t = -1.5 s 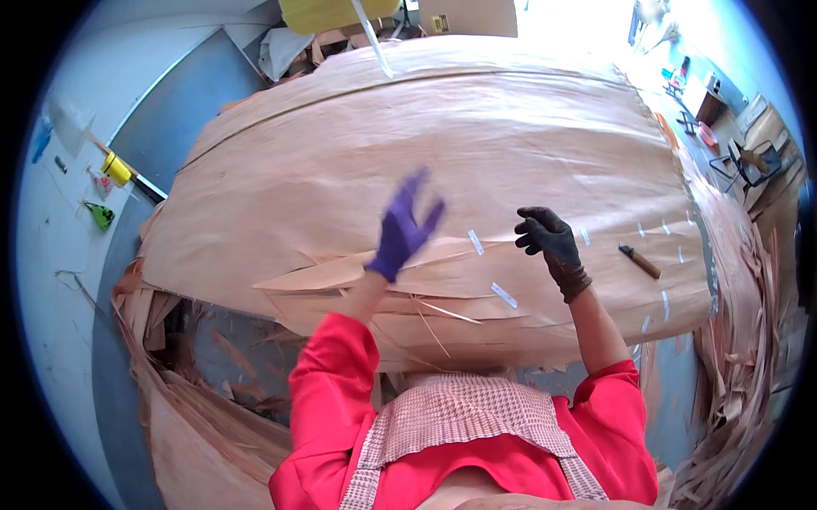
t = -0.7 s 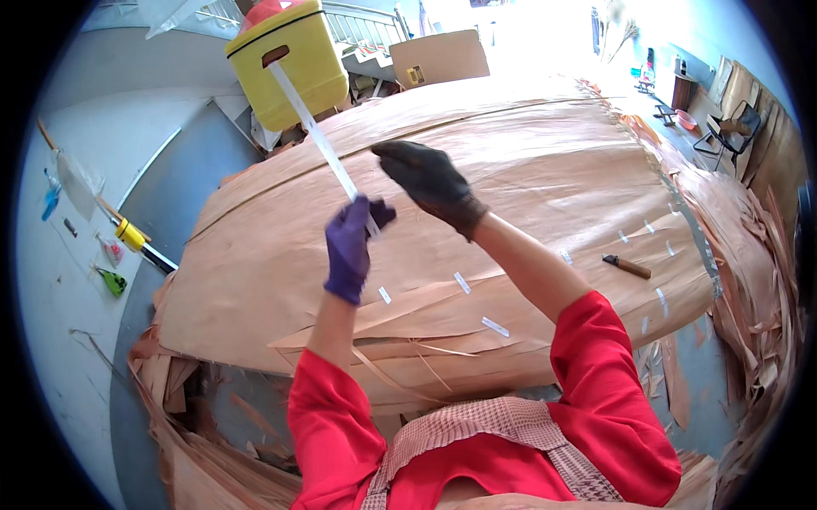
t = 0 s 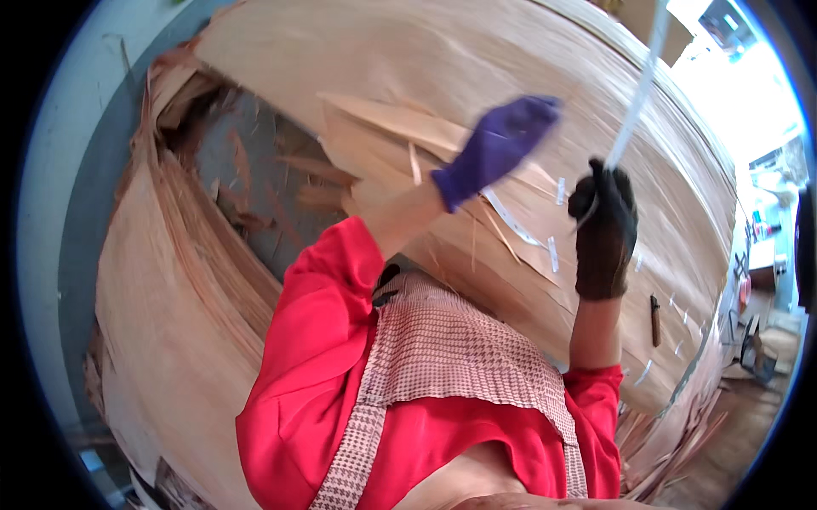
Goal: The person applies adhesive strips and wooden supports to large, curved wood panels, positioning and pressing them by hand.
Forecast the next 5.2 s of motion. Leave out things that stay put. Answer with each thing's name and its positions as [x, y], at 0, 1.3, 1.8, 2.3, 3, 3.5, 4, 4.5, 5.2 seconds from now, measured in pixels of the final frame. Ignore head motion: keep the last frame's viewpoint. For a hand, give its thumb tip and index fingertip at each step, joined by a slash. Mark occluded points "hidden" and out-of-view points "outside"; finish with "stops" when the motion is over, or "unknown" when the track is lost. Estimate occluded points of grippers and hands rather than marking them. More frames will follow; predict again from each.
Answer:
white perforated tape strip: [625, 130] [493, 314] [383, 190] [368, 148] [372, 142] [368, 134] [365, 135] [366, 134] [393, 142]
split wood veneer section: [415, 178] [415, 178] [425, 196] [423, 194] [413, 172] [394, 150] stops
left hand: [545, 121]/[557, 109] [345, 125]/[347, 103] [351, 131]/[366, 121] [353, 126]/[365, 117] [370, 124]/[385, 101] [367, 123]/[382, 104] [366, 113]/[377, 104] [362, 116]/[382, 111] [325, 166]/[345, 155]
right hand: [605, 172]/[589, 161] [476, 320]/[472, 319] [385, 192]/[383, 195] [386, 132]/[388, 134] [393, 121]/[394, 123] [388, 109]/[387, 111] [376, 116]/[372, 122] [367, 137]/[363, 144] [392, 144]/[394, 142]

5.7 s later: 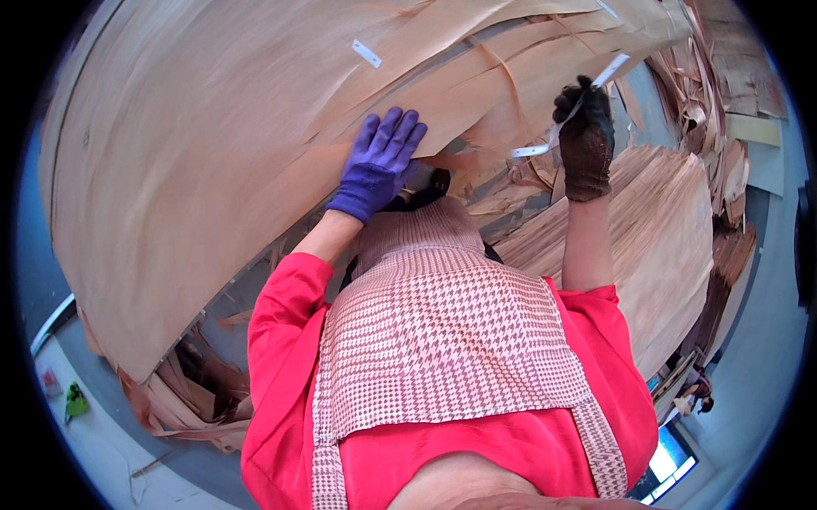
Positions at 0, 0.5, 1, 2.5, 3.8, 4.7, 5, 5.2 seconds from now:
white perforated tape strip: [578, 105] [452, 127] [481, 109] [455, 117] [354, 128] [349, 152] [365, 165] [369, 160]
split wood veneer section: [440, 99] [428, 112] [417, 109] [411, 115] [419, 100] stops
left hand: [413, 161]/[422, 125] [353, 181]/[349, 148] unknown
right hand: [586, 95]/[567, 83] [454, 129]/[444, 129] [476, 122]/[464, 112] [455, 124]/[444, 121] [352, 127]/[345, 127] [350, 160]/[351, 168] [378, 183]/[374, 190] [392, 176]/[393, 177]

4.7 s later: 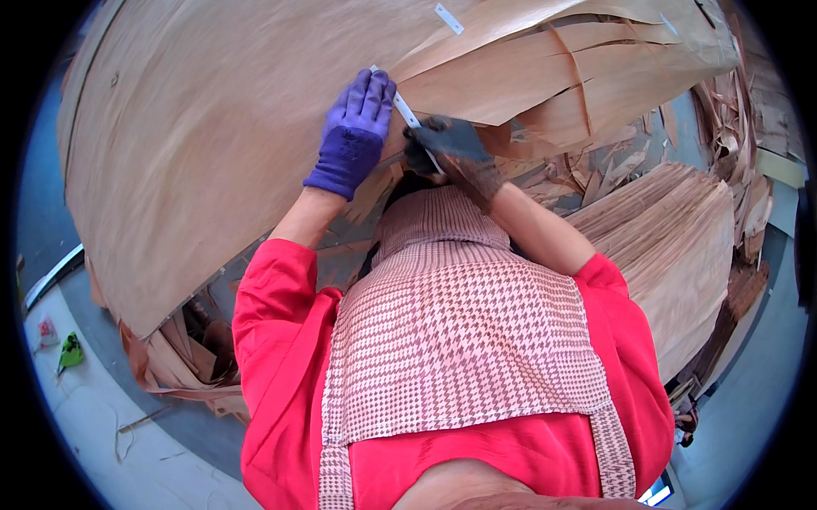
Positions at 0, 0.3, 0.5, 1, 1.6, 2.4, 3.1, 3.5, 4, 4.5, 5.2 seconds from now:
white perforated tape strip: [410, 119] [424, 135] [430, 130] [457, 149] [476, 153] [661, 120] [676, 146] [659, 86] [636, 67] [637, 67] [648, 64]
narrow veneer splinter: hidden hidden hidden hidden hidden [641, 34] [625, 73] hidden hidden hidden hidden
left hand: [376, 113]/[390, 81] [370, 119]/[407, 100] [371, 120]/[406, 104] [403, 135]/[427, 107] [419, 148]/[446, 119] [600, 45]/[608, 17] [594, 51]/[603, 45] [323, 142]/[315, 116] [631, 63]/[635, 20] [613, 44]/[609, 8] [609, 49]/[611, 19]
right hand: [411, 127]/[409, 136] [436, 155]/[429, 162] [452, 150]/[452, 152] [459, 140]/[447, 142] [496, 165]/[495, 169] [668, 115]/[657, 109] [681, 138]/[673, 132] [663, 89]/[652, 83] [639, 57]/[630, 50] [640, 54]/[630, 48] [650, 52]/[640, 45]

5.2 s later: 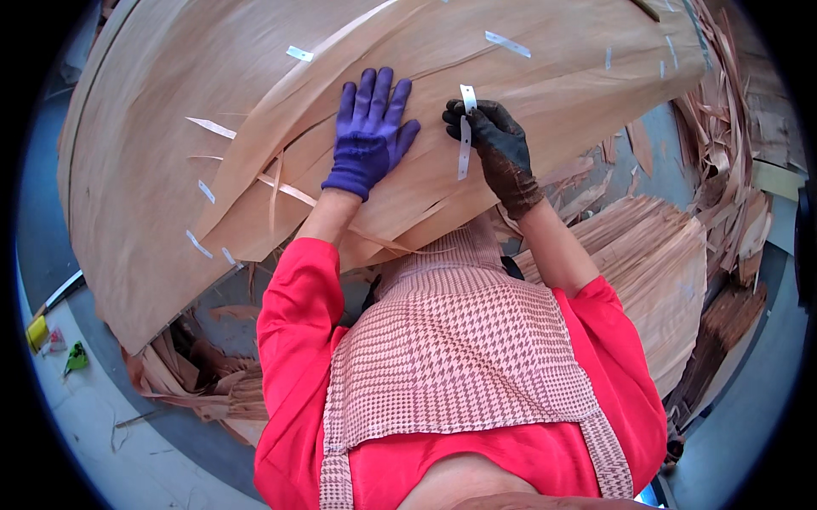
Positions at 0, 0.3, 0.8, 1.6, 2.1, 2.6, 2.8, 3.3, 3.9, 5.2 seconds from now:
white perforated tape strip: [466, 130] [461, 126] [456, 122] [446, 115] [449, 135] [451, 130] [457, 130] [506, 133] [510, 172] [348, 146]
long thin veneer sliver: [306, 199] [306, 199] [306, 199] [306, 199] [306, 199] [306, 199] [306, 199] [306, 199] [319, 213] hidden
left hand: [414, 122]/[406, 81] [415, 116]/[402, 68] [413, 109]/[406, 70] [407, 103]/[420, 74] [405, 106]/[424, 75] [432, 105]/[426, 82] [433, 104]/[426, 83] [440, 101]/[433, 81] [294, 208]/[296, 193] [304, 164]/[288, 136]
right hand: [468, 110]/[456, 103] [462, 103]/[454, 95] [458, 96]/[448, 90] [436, 96]/[428, 104] [450, 134]/[438, 116] [456, 139]/[455, 129] [469, 143]/[468, 142] [522, 141]/[527, 146] [519, 181]/[518, 180] [351, 146]/[348, 141]

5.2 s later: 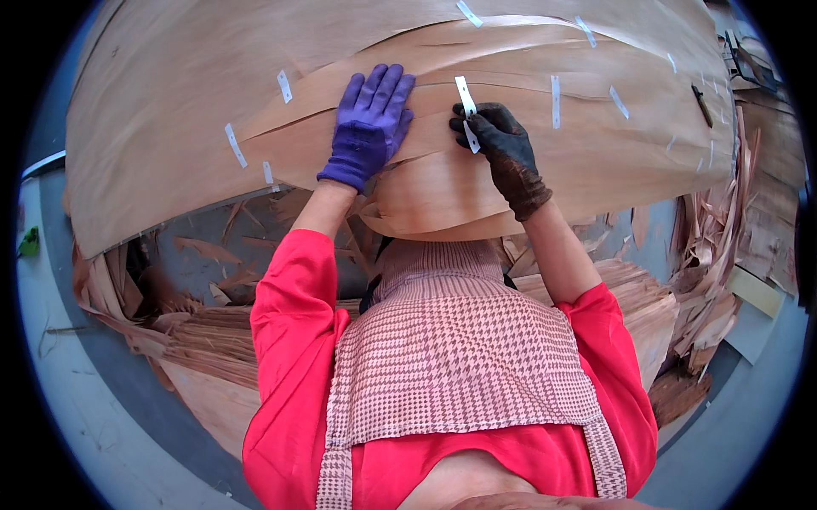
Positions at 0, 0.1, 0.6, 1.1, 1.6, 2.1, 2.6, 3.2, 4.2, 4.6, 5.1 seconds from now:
white perforated tape strip: [467, 113] [466, 113] [431, 95] [431, 118] [455, 110] [472, 109] [445, 141] [463, 130] [307, 109] [313, 113] [321, 118]
left hand: [407, 110]/[411, 75] [404, 108]/[410, 77] [388, 107]/[409, 83] [402, 104]/[422, 80] [399, 105]/[421, 79] [420, 130]/[431, 109] [421, 131]/[437, 110] [434, 131]/[443, 111] [308, 117]/[308, 96] stops
right hand: [473, 115]/[467, 110] [470, 116]/[464, 112] [437, 97]/[431, 100] [427, 104]/[424, 109] [466, 116]/[467, 120] [478, 118]/[473, 117] [445, 125]/[452, 125] [473, 130]/[485, 128] [320, 99]/[337, 98] [328, 97]/[350, 87] [394, 123]/[414, 113]

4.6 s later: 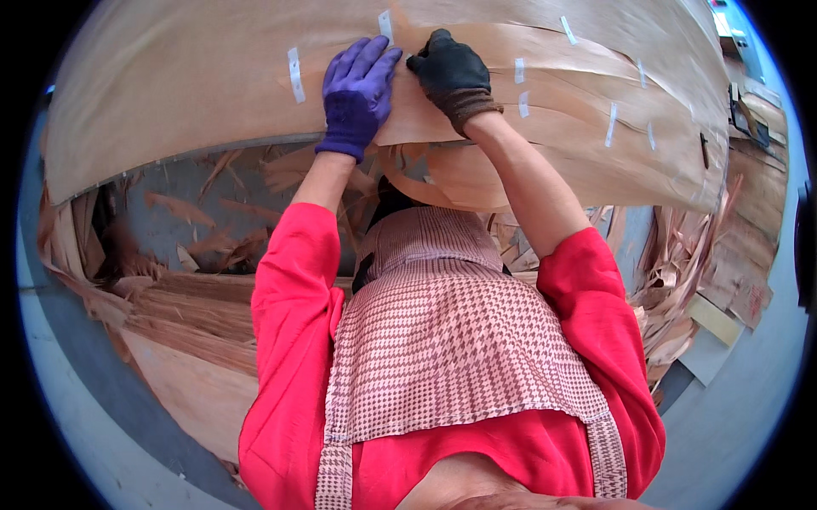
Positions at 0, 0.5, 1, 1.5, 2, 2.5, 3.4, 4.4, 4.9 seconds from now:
knife with brown handle: [705, 150] [705, 150] [705, 150] [693, 132] [659, 137] [449, 133] [379, 127] [499, 133] [542, 144]
left hand: [385, 70]/[396, 50] [379, 70]/[391, 51] [447, 73]/[447, 36] [494, 68]/[486, 33] [360, 124]/[337, 105] [351, 128]/[342, 108] [320, 137]/[343, 105] [389, 139]/[398, 112] [466, 149]/[462, 116]
right hand: [407, 56]/[430, 53] [474, 101]/[495, 97] [689, 170]/[692, 167] [693, 138]/[693, 139] [653, 152]/[653, 146] [461, 137]/[463, 130] [398, 127]/[395, 118] [510, 139]/[509, 129] [547, 149]/[548, 143]

